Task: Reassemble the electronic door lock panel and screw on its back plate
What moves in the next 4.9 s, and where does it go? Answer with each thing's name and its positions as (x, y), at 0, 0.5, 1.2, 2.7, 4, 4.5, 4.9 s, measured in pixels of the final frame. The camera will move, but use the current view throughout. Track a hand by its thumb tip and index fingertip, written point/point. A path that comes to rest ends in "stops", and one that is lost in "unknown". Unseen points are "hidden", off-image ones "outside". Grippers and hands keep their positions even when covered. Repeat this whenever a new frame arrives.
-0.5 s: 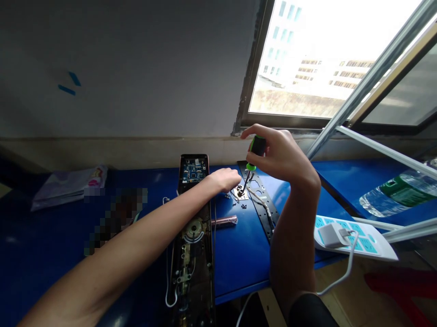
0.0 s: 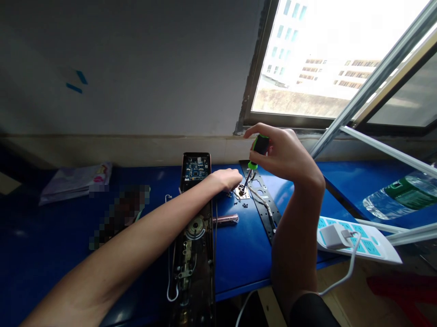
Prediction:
green and black screwdriver: (255, 158) (249, 156) (230, 164) (225, 234) (231, 237) stops
black plastic bracket: (196, 192) (196, 192) (196, 192) (196, 192) (243, 196) (250, 216) (249, 216)
left hand: (226, 190)/(231, 193) (230, 175)/(238, 170) (209, 195)/(201, 164) (198, 199)/(201, 178) (220, 195)/(231, 191) (238, 210)/(240, 211) (183, 180)/(194, 176)
right hand: (253, 156)/(244, 143) (245, 156)/(240, 145) (232, 159)/(242, 158) (222, 228)/(222, 225) (246, 196)/(247, 202) (252, 209)/(253, 211) (211, 194)/(207, 195)

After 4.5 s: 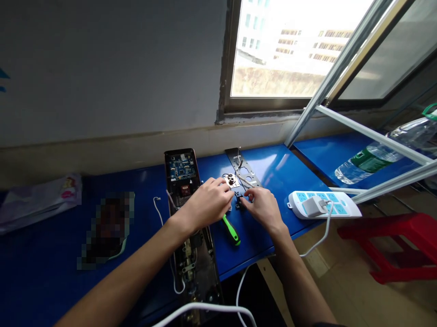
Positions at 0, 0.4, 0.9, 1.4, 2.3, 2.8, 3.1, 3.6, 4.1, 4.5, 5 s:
green and black screwdriver: (229, 227) (229, 227) (229, 227) (229, 227) (229, 227) (229, 227) (225, 223) (208, 151) (174, 117) (175, 134) (149, 129)
small square pinkish component: hidden (184, 191) (181, 196) (218, 167) (218, 177) (215, 180) stops
left hand: (230, 200)/(231, 201) (168, 182)/(180, 176) (169, 190)/(180, 182) (192, 177)/(201, 172) (207, 178)/(211, 176) (194, 178)/(203, 173) (190, 186)/(202, 179) (166, 172)/(166, 156) (169, 182)/(157, 161) (171, 182)/(157, 160) (171, 186)/(166, 166)
right hand: (242, 196)/(243, 197) (201, 191)/(197, 192) (186, 195)/(183, 199) (216, 169)/(216, 165) (211, 180)/(210, 175) (215, 179)/(215, 178) (222, 220)/(222, 214) (208, 159)/(205, 153) (174, 125)/(173, 98) (179, 143)/(177, 122) (155, 138)/(151, 116)

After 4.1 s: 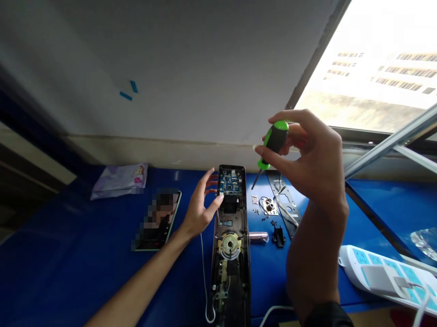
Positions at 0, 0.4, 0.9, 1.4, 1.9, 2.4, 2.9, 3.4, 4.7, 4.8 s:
green and black screwdriver: (270, 150) (265, 165) (245, 156) (230, 154) (230, 159) (238, 178) (231, 173) (230, 173) (237, 174) (239, 173)
left hand: (220, 194)/(214, 171) (221, 195)/(214, 170) (221, 198)/(220, 178) (221, 199)/(224, 186) (221, 199)/(221, 182) (222, 199)/(219, 180) (222, 199)/(219, 181) (224, 200)/(220, 181) (208, 188)/(205, 181) (211, 188)/(210, 179)
right hand: (257, 152)/(265, 128) (257, 169)/(262, 150) (238, 161)/(242, 141) (227, 162)/(226, 142) (214, 156)/(232, 158) (236, 159)/(245, 174) (211, 156)/(227, 162) (226, 162)/(226, 161) (223, 166)/(224, 152) (225, 165)/(224, 153)

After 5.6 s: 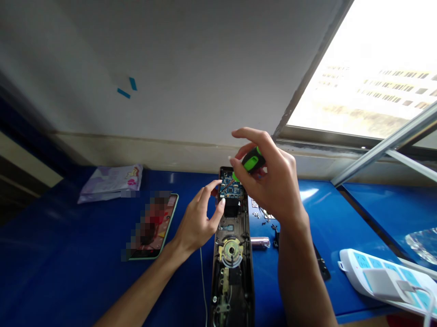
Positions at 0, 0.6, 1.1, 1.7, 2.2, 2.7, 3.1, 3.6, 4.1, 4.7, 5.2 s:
green and black screwdriver: (247, 164) (258, 158) (341, 169) (328, 176) (329, 177) (295, 162) (271, 162) (267, 166) (274, 170) (276, 169) (273, 171)
left hand: (222, 201)/(221, 182) (222, 199)/(222, 182) (260, 195)/(258, 199) (264, 200)/(265, 208) unknown
right hand: (237, 165)/(231, 138) (255, 168)/(248, 142) (330, 171)/(344, 139) (327, 178)/(320, 147) (327, 178)/(320, 150) (287, 163)/(292, 144) (262, 165)/(264, 150) (258, 158)/(248, 146) (270, 162)/(256, 139) (265, 159)/(259, 150) (262, 160)/(257, 151)

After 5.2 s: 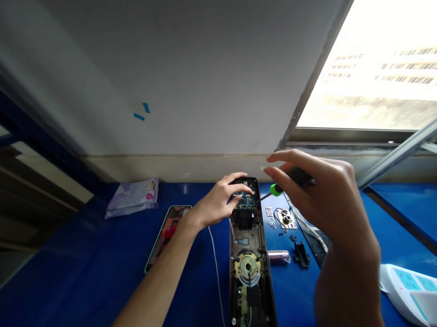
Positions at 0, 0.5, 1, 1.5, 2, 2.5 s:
green and black screwdriver: (285, 183) (289, 181) (286, 179) (296, 173) (364, 179) (367, 180)
left hand: (238, 195)/(252, 195) (238, 195)/(252, 194) (240, 193)/(252, 192) (255, 206)/(261, 193) (275, 202)/(281, 207) (275, 209)/(278, 217)
right hand: (272, 172)/(266, 162) (282, 171)/(269, 161) (278, 177)/(269, 153) (296, 173)/(287, 154) (358, 174)/(355, 155) (360, 178)/(350, 160)

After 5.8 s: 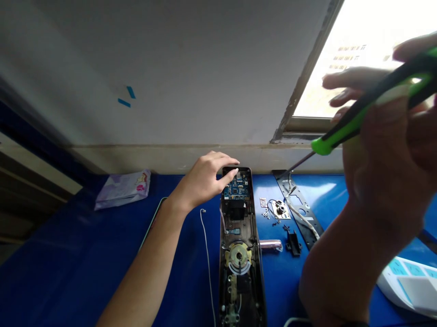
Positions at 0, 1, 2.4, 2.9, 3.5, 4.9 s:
green and black screwdriver: (362, 114) (272, 139) (266, 140) (270, 141) (270, 145) (273, 142)
left hand: (237, 171)/(240, 165) (233, 172)/(247, 170) (237, 180)/(251, 173) (238, 180)/(251, 174) (236, 176)/(249, 173) (216, 191)/(206, 179)
right hand: (368, 97)/(367, 46) (259, 139)/(276, 115) (251, 138)/(260, 125) (248, 131)/(270, 134) (249, 130)/(264, 137) (263, 141)/(264, 127)

